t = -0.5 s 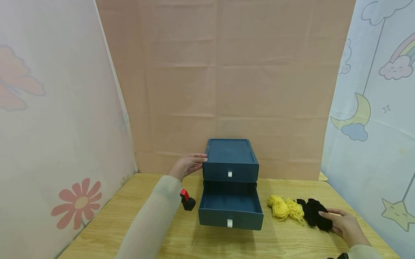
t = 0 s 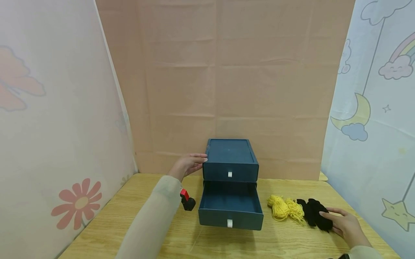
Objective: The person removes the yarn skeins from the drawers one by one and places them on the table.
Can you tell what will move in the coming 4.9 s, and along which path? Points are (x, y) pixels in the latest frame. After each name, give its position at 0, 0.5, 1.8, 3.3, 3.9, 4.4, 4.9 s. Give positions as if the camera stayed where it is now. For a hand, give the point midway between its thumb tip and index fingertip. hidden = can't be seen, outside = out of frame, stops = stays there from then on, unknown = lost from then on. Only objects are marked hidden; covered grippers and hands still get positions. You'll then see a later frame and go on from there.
blue middle drawer with white tab: (230, 217) (230, 217) (230, 217) (230, 216) (231, 206) (231, 199) (230, 190)

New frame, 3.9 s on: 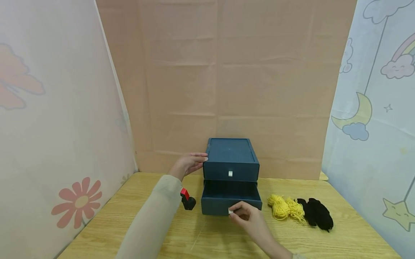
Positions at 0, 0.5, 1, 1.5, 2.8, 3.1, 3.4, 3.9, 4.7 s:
blue middle drawer with white tab: (231, 206) (231, 198) (230, 190) stops
right hand: (232, 215) (233, 204) (233, 196) (232, 194) (233, 211) (231, 211) (231, 212) (232, 213) (232, 219)

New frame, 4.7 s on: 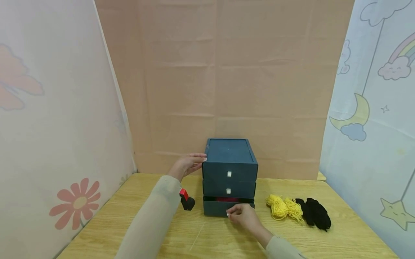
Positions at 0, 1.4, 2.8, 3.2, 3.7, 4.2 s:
blue bottom drawer with white tab: (228, 209) (230, 229) (230, 238) stops
right hand: (231, 218) (234, 245) (234, 251) (240, 212) (236, 204) (232, 216)

